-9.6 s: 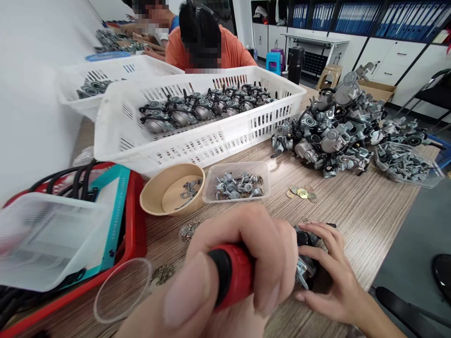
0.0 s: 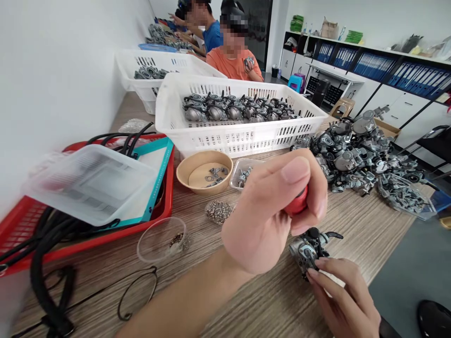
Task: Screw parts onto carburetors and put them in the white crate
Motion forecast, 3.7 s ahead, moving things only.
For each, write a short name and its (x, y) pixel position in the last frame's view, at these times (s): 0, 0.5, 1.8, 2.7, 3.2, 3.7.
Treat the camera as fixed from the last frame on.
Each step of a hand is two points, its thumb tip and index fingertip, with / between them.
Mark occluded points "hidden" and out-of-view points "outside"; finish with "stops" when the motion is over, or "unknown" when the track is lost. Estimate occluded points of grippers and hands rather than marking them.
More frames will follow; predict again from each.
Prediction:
red and black screwdriver: (297, 201) hidden hidden (294, 213) hidden hidden
left hand: (341, 143)/(313, 219) (347, 85)/(307, 226) unknown
right hand: (318, 272)/(310, 276) (316, 262)/(308, 270) (316, 272)/(320, 249) (309, 266)/(312, 245) (307, 266)/(310, 243) (306, 268)/(309, 245)

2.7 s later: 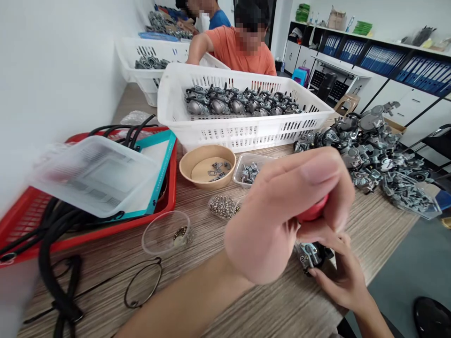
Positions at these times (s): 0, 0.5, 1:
metal carburetor with black lever: (312, 254) (317, 247) (316, 250)

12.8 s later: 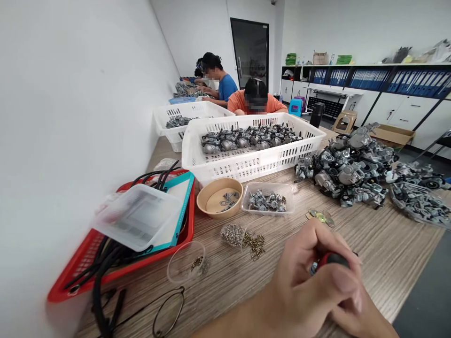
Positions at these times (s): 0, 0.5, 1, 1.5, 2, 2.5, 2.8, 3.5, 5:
red and black screwdriver: (332, 263) (337, 274) (330, 274) (327, 258) (327, 266) (333, 265) (324, 254) (335, 271) hidden
metal carburetor with black lever: (314, 268) (332, 295) hidden hidden hidden (311, 267) (332, 280) (327, 273) (324, 271)
left hand: (355, 281)/(353, 277) (318, 250)/(358, 302) (313, 251)/(357, 299) (338, 265)/(349, 258) (335, 272)/(344, 268) (345, 271)/(371, 283) (342, 256)/(349, 253) (368, 263)/(332, 289) unknown

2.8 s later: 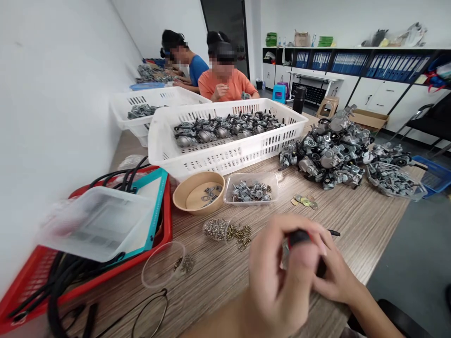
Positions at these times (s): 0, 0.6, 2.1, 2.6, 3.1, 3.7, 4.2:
red and black screwdriver: (298, 241) (308, 257) hidden hidden hidden (283, 226) (302, 205)
metal carburetor with black lever: (315, 258) (310, 253) (308, 251) stops
left hand: (314, 241)/(323, 236) (339, 246)/(307, 274) unknown

